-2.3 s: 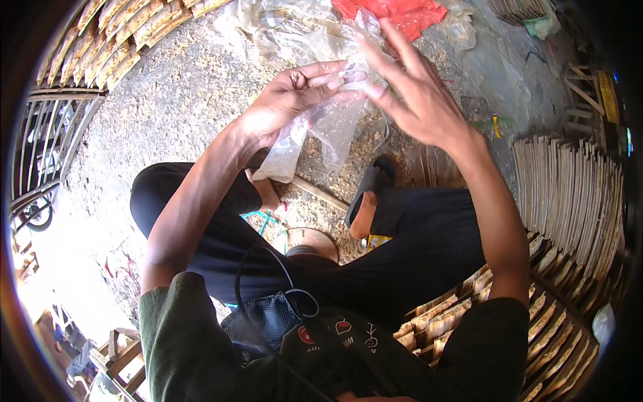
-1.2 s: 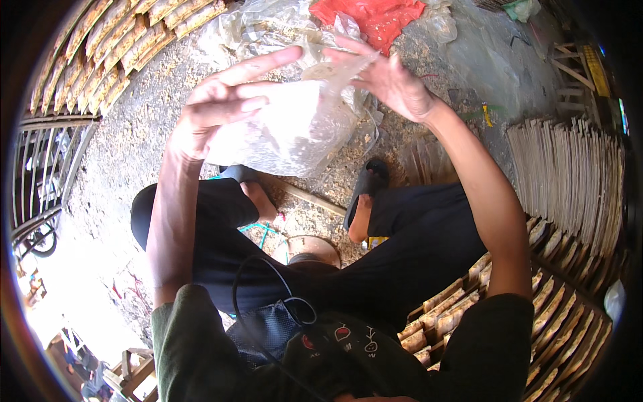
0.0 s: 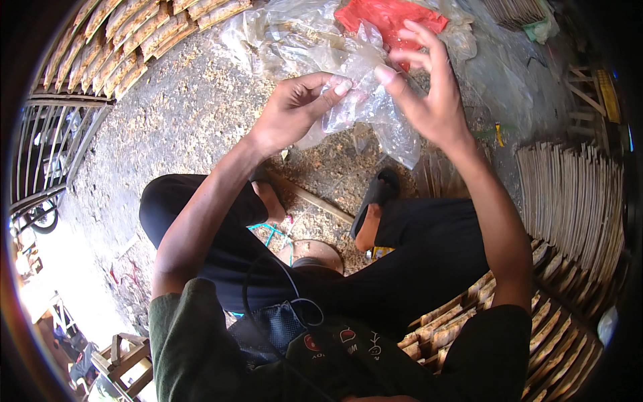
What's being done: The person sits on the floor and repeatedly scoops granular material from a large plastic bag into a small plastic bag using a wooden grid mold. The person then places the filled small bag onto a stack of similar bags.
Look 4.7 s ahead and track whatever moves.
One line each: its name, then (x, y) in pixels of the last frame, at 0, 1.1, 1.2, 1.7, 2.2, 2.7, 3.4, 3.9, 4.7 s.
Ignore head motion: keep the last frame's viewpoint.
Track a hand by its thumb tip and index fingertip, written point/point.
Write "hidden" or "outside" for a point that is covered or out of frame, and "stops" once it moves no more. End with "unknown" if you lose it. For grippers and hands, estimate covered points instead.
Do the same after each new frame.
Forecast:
clear plastic sheet: (367, 106) (348, 78) (336, 99) (326, 106) (327, 110) (318, 116) (356, 143) (319, 129) (298, 112)
left hand: (343, 97)/(354, 90) (313, 77)/(331, 56) (321, 80)/(339, 71) (310, 69)/(339, 66) (309, 68)/(340, 69) (264, 55)/(310, 66) (324, 128)/(339, 114) (332, 101)/(355, 84) (266, 100)/(294, 61)
right hand: (383, 74)/(387, 46) (400, 74)/(385, 53) (397, 83)/(382, 57) (346, 122)/(348, 61) (352, 110)/(361, 51) (381, 147)/(363, 119) (391, 134)/(367, 94) (370, 103)/(372, 54) (389, 76)/(376, 44)

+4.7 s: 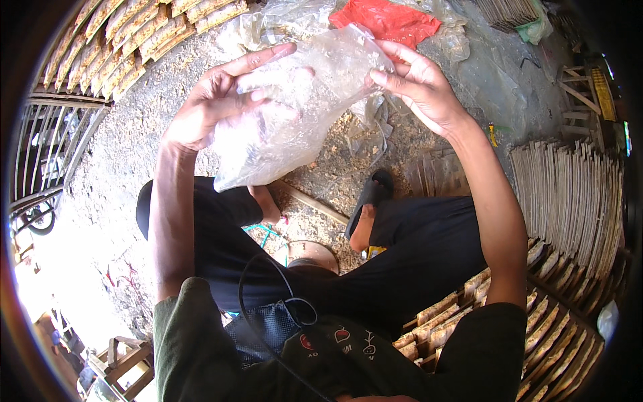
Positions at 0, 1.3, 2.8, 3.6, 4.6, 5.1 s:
clear plastic sheet: (291, 111) (315, 129) (302, 125) (298, 115) (232, 118) (188, 123)
left hand: (260, 98)/(288, 62) (308, 72)/(332, 71) (265, 60)/(290, 58) (266, 62)/(283, 58) unknown
right hand: (379, 75)/(366, 45) (343, 111)/(355, 55) (591, 338)/(575, 343) (582, 342)/(572, 347) (407, 342)/outside (425, 357)/(478, 401)

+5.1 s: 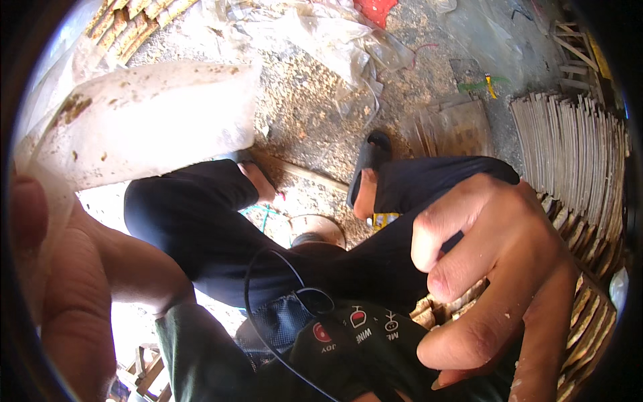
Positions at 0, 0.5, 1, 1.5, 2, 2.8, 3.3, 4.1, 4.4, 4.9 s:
clear plastic sheet: (141, 121) (143, 127) (246, 95) (230, 80) (258, 73) (303, 117) (293, 100) (298, 94) (298, 120) (261, 111)
right hand: (434, 369)/outside (503, 354)/(518, 390) (308, 111)/(275, 21) (307, 94)/(292, 45) (360, 12)/(351, 19) (329, 101)/(314, 38) (330, 77)/(323, 5) (322, 83)/(322, 15) (343, 136)/(298, 71) (332, 130)/(317, 106)

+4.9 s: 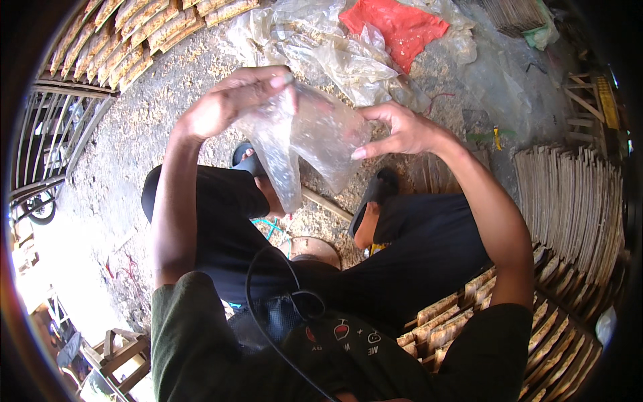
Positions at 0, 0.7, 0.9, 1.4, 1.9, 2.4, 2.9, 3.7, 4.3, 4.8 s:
clear plastic sheet: (306, 131) (364, 112) (380, 116) (353, 125) (334, 134) (332, 149) (339, 119) (376, 81) (368, 103) (349, 74)
left hand: (283, 77)/(290, 110) (321, 117)/(335, 74) (356, 131)/(369, 117) (359, 113)/(375, 97) (341, 96)/(361, 70) (340, 115)/(356, 73) (275, 127)/(317, 62) (348, 117)/(362, 84) (330, 61)/(360, 65) (281, 28)/(318, 38)
right hand: (360, 160)/(349, 137) (408, 101)/(403, 96) (414, 104)/(406, 97) (404, 92)/(401, 54) (388, 92)/(388, 40) (362, 126)/(361, 77) (407, 80)/(389, 69) (417, 85)/(412, 36) (392, 103)/(403, 35) (424, 53)/(422, 52)

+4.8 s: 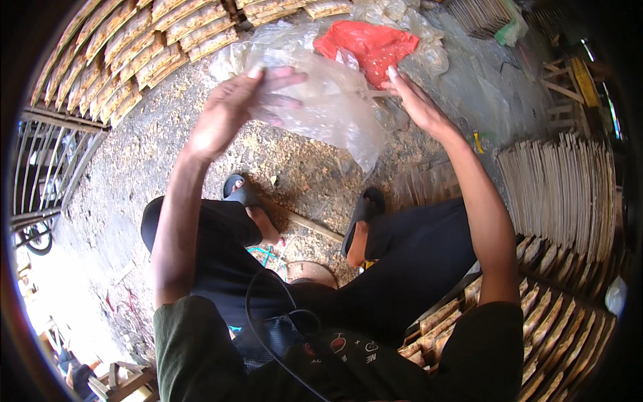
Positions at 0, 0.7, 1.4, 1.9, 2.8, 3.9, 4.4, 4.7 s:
clear plastic sheet: (321, 104) (354, 58) (501, 223) (451, 239) hidden hidden hidden (446, 254)
woven bamboo lattice tray: hidden hidden hidden hidden (207, 289) (206, 295) (172, 315) (66, 218)
left hand: (257, 68)/(291, 73) (261, 50)/(280, 49) (316, 97)/(320, 92) (137, 113)/(141, 100) (244, 291)/(233, 298) (250, 284)/(237, 285) (163, 322)/(168, 332) (78, 249)/(67, 253)
right hand: (392, 73)/(392, 71) (432, 60)/(435, 41) (508, 259)/(510, 259) (431, 277)/(432, 276) unknown

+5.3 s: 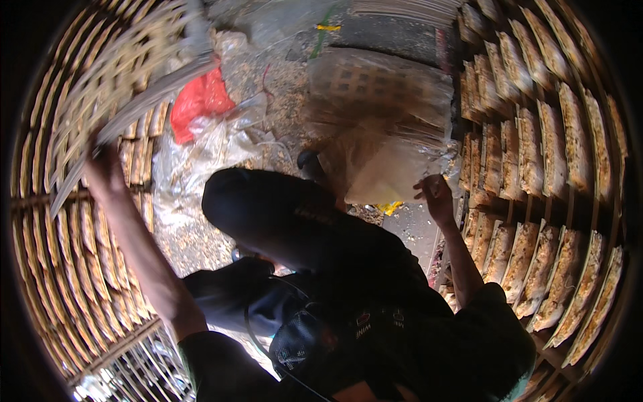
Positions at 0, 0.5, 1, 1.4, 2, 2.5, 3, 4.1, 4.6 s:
clear plastic sheet: (382, 171) (379, 178) (382, 189) (379, 186) (388, 164) (444, 90) (419, 123) (363, 73) (378, 86)
woven bamboo lattice tray: (126, 85) (392, 53) (378, 61) (368, 64) (367, 77) stops
left hand: (92, 135)/(97, 122) (352, 71)/(351, 66) (372, 103)/(372, 90) (372, 93)/(374, 95) (373, 94)/(373, 96) (306, 100)/(304, 82) (414, 118)/(416, 69) (297, 35)/(293, 36) (317, 60)/(298, 52)
right hand: (422, 183)/(424, 182) (409, 202)/(412, 201) (411, 207)/(412, 207) (410, 205)/(412, 204) (424, 170)/(423, 171) (465, 74)/(460, 57) (454, 96)/(440, 80) (434, 111)/(433, 106) (425, 73)/(432, 63)

